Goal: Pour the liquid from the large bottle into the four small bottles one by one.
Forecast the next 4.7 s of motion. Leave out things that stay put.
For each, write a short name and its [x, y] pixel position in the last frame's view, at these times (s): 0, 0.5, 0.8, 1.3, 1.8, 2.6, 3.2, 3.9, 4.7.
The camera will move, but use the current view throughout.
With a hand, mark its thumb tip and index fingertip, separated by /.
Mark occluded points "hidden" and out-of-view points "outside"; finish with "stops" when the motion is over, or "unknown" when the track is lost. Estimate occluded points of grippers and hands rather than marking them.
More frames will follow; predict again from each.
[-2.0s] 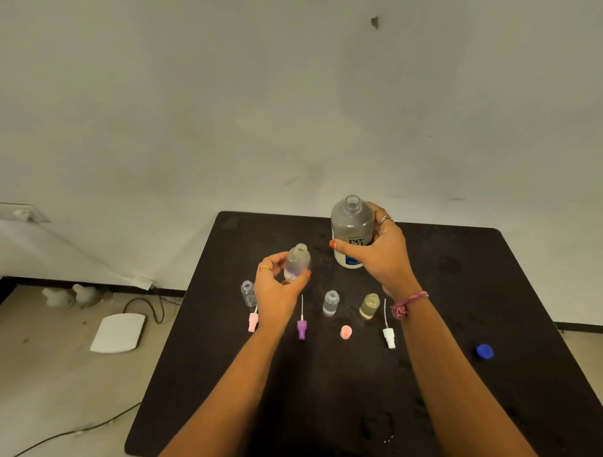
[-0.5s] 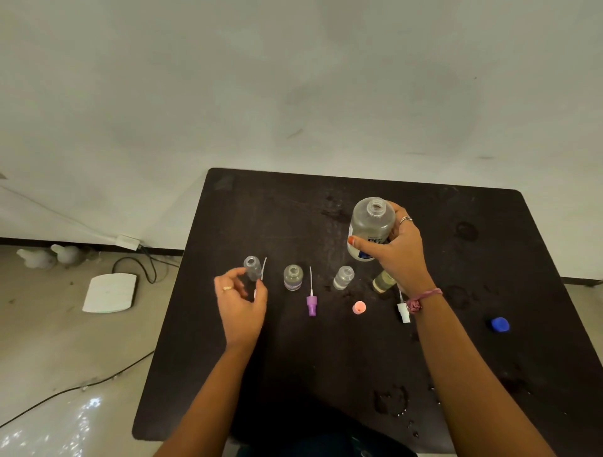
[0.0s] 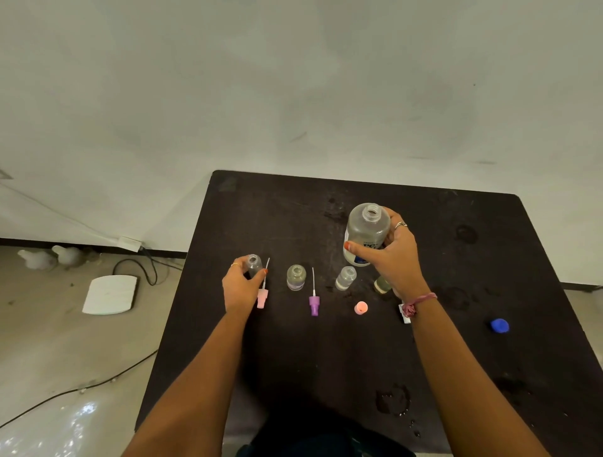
large clear bottle with blue label: [367, 235] [380, 226] [410, 208] [525, 155] outside outside outside outside outside
small clear bottle: [253, 266] [248, 217] [298, 176] [444, 135] [568, 88] [597, 56] [600, 54] outside [585, 51]
left hand: [264, 272]/[251, 259] [262, 218]/[245, 204] [314, 183]/[292, 161] [461, 156]/[431, 119] [594, 111]/[549, 66] outside/[581, 32] outside/[584, 30] outside outside/[558, 32]
right hand: [347, 244]/[369, 209] [358, 234]/[383, 197] [387, 217]/[414, 173] [489, 172]/[532, 96] outside outside outside outside outside

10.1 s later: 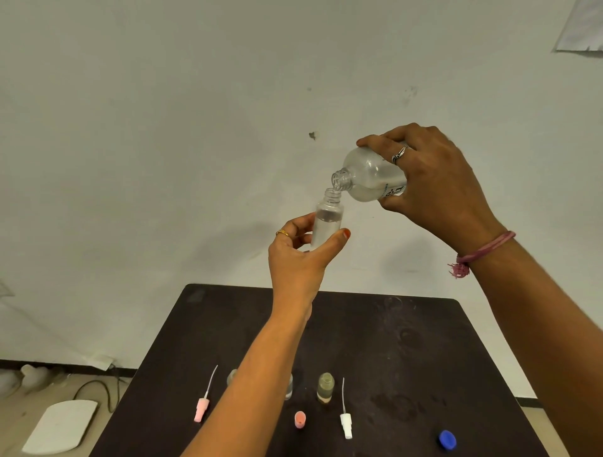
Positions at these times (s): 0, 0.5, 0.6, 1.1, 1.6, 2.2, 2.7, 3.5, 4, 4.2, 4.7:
large clear bottle with blue label: [371, 174] [370, 174] [370, 174] [366, 173] [362, 171] [352, 172] [342, 171] [312, 189] [270, 215] [258, 225] [238, 272]
small clear bottle: [328, 219] [327, 218] [327, 218] [325, 216] [320, 216] [310, 215] [302, 216] [271, 224] [231, 238] [210, 252] [179, 321]
left hand: [344, 226]/[317, 209] [344, 225]/[316, 209] [345, 224]/[316, 209] [342, 224]/[314, 209] [336, 223]/[311, 208] [327, 222]/[301, 207] [317, 222]/[293, 208] [287, 230]/[263, 217] [245, 244]/[225, 231] [223, 258]/[203, 245] [191, 327]/[176, 313]
right hand: [385, 192]/[368, 140] [382, 192]/[366, 140] [382, 192]/[366, 140] [379, 191]/[362, 140] [377, 187]/[358, 139] [367, 189]/[347, 139] [359, 188]/[337, 139] [315, 214]/[310, 159] [261, 241]/[267, 189] [246, 251]/[259, 200] [221, 283]/[243, 243]

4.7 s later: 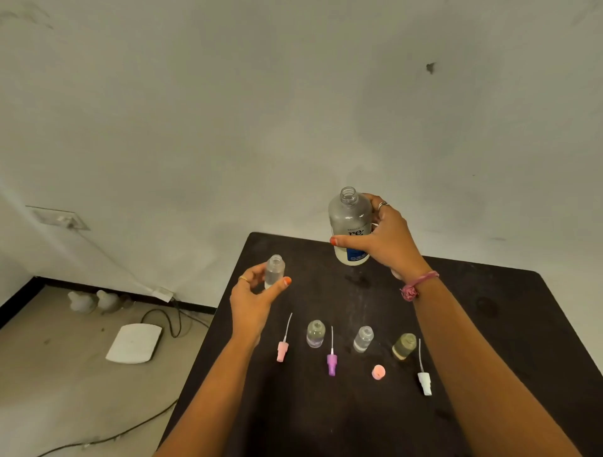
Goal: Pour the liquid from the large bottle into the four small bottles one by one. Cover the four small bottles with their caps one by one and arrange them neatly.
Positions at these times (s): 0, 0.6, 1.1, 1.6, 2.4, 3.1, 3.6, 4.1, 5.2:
large clear bottle with blue label: [351, 227] [340, 262] [345, 268] [372, 278] [516, 340] [512, 360] stops
small clear bottle: [274, 271] [261, 318] [262, 324] stops
white spray cap with tube: [425, 383] [425, 383] [425, 383] [425, 383] [425, 383] [425, 383] [425, 383] [426, 375] [489, 344]
left hand: [288, 279]/[270, 263] [272, 324]/[258, 312] [272, 330]/[258, 318] [280, 318]/[260, 298] [421, 360]/[400, 335] [421, 367]/[399, 344] [420, 368]/[397, 344] [414, 353]/[387, 329] [424, 352]/[411, 332]
right hand: [331, 238]/[351, 196] [324, 273]/[341, 237] [329, 278]/[346, 246] [355, 287]/[376, 253] [493, 348]/[514, 317] [493, 373]/[511, 342] [488, 411]/[499, 393] [430, 394]/[413, 375] [490, 350]/[484, 327]

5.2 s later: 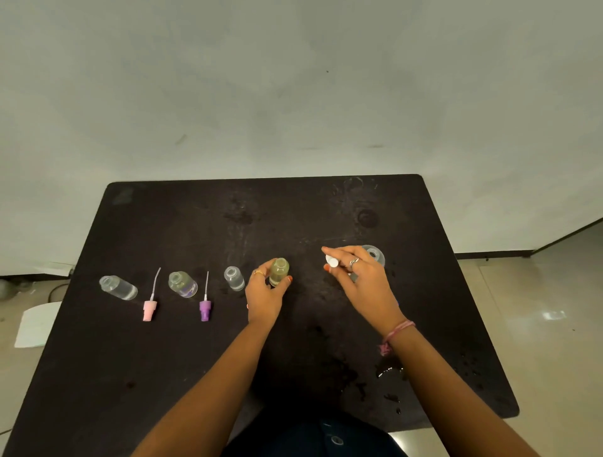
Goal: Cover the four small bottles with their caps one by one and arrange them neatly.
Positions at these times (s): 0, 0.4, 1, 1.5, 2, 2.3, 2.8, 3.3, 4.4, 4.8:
small yellow-tinted bottle: [278, 271] [280, 249] [280, 165] [281, 129] [277, 112] [273, 105] [277, 100] [285, 105] [281, 104] [282, 110]
white spray cap with tube: [332, 261] [345, 210] [397, 21] outside outside outside outside [297, 17] [284, 8] [289, 26]
left hand: [290, 278]/[279, 262] [292, 254]/[278, 235] [300, 174]/[271, 148] [305, 137]/[269, 107] [302, 122]/[262, 91] [298, 115]/[259, 85] [302, 108]/[263, 74] [309, 113]/[267, 80] [305, 117]/[266, 89] [306, 120]/[267, 94]
right hand: [331, 267]/[326, 246] [339, 217]/[336, 194] [379, 24]/[376, 11] outside outside outside outside outside/[293, 8] [271, 27]/[273, 2] [298, 54]/outside

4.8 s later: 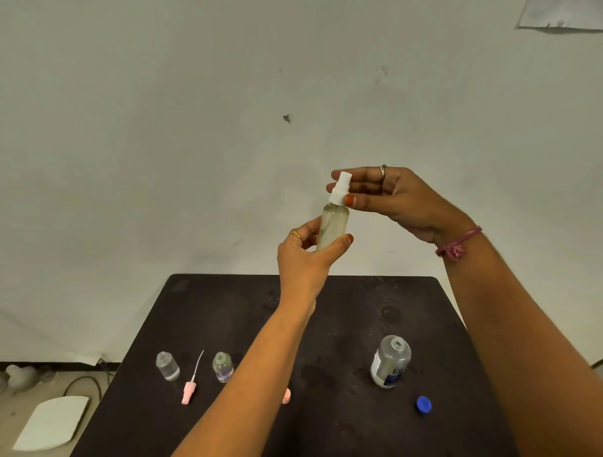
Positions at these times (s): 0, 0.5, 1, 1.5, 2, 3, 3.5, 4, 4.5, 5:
small yellow-tinted bottle: [333, 226] [332, 227] [330, 232] [331, 236] [331, 236] [326, 238] [331, 229] [328, 233] [307, 241] [287, 248]
white spray cap with tube: [341, 188] [340, 190] [338, 197] [341, 202] [338, 202] [334, 207] [339, 196] [333, 200] [314, 214] [291, 232]
left hand: [348, 232]/[322, 217] [346, 232]/[322, 218] [343, 238]/[320, 224] [345, 239]/[321, 226] [345, 240]/[322, 226] [348, 244]/[321, 227] [336, 251]/[320, 233] [334, 251]/[315, 235] [311, 257]/[297, 242] [278, 268]/[267, 251]
right hand: [347, 202]/[334, 177] [337, 209]/[329, 188] [318, 212]/[321, 204] [318, 215]/[328, 210] [326, 215]/[330, 209] [321, 215]/[327, 209] [330, 204]/[332, 198] [324, 207]/[329, 203] [299, 241]/[314, 231] [282, 249]/[293, 242]

